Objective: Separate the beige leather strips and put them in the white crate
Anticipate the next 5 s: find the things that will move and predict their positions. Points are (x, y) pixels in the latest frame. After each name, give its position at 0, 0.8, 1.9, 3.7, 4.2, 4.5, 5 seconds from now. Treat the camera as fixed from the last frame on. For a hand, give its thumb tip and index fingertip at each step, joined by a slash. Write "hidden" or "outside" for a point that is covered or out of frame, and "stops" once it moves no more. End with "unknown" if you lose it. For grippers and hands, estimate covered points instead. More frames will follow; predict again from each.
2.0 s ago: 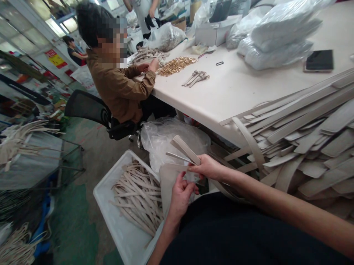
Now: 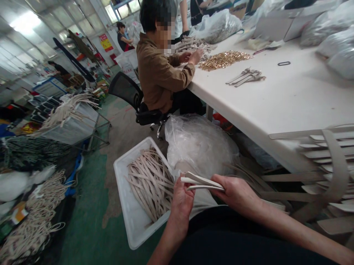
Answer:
bundle of beige leather strips: (204, 183) (203, 171) (201, 166) hidden hidden hidden (236, 153)
clear plastic sleeve: (180, 174) (168, 180) (179, 179) (194, 187) (187, 181) (184, 179) (189, 168)
left hand: (185, 174)/(185, 176) (182, 180)/(184, 184) (181, 180)/(184, 182) (201, 194)/(192, 197) unknown
right hand: (211, 187)/(217, 192) (201, 186)/(204, 187) (199, 179)/(199, 179) unknown

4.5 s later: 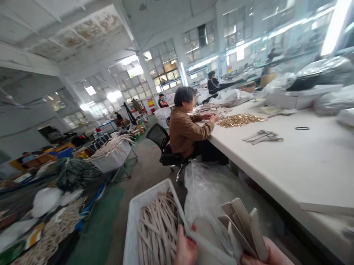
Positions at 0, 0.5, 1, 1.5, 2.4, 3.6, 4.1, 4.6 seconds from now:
bundle of beige leather strips: hidden (246, 211) (243, 209) (249, 202) (264, 199) hidden hidden outside
clear plastic sleeve: (200, 241) (202, 220) (214, 223) (229, 227) (232, 245) hidden hidden hidden
left hand: (182, 222)/(189, 220) (206, 215)/(206, 210) unknown

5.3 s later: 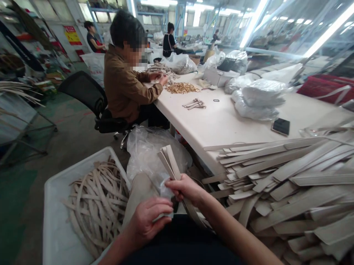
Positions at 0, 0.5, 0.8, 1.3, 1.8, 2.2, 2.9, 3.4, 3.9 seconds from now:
bundle of beige leather strips: (172, 166) (185, 151) (179, 153) (175, 157) (172, 165) (164, 178) (160, 186) (158, 184) (165, 179)
clear plastic sleeve: (166, 194) (174, 178) (172, 178) (170, 179) (153, 176) (146, 176) (142, 176) (144, 183) (140, 184)
right hand: (165, 185)/(174, 190) (174, 167)/(181, 175) (170, 169)/(175, 177) (169, 171)/(171, 177) (168, 173)/(167, 182) (166, 195)/(164, 203) (166, 202)/(165, 208) (163, 197)/(162, 205) (169, 189)/(170, 195)

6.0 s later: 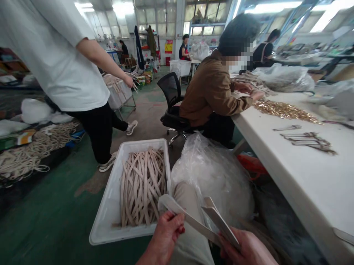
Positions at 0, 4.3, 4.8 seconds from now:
left hand: (185, 215)/(183, 214) (246, 209)/(238, 210) (205, 181)/(203, 173)

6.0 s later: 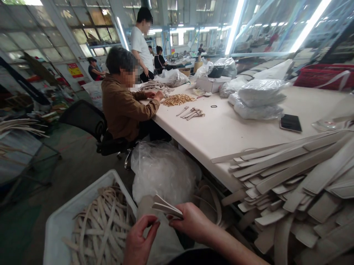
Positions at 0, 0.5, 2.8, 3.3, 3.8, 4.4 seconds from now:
bundle of beige leather strips: (168, 208) (169, 201) (176, 197) (176, 208) (165, 221) (162, 218)
clear plastic sleeve: (157, 220) (158, 210) hidden (114, 230) (133, 226) (124, 231)
left hand: (158, 221)/(158, 223) (160, 215)/(158, 215) unknown
right hand: (173, 226)/(172, 224) (171, 219)/(175, 222) (175, 207)/(179, 217) (172, 226)/(179, 228) (172, 222)/(174, 225) (161, 233)/(170, 241)

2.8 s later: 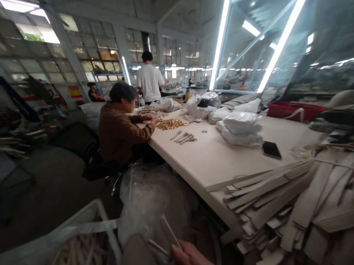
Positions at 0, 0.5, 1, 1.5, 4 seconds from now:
bundle of beige leather strips: (169, 237) (169, 254) outside outside outside
right hand: (168, 252)/outside outside outside outside outside

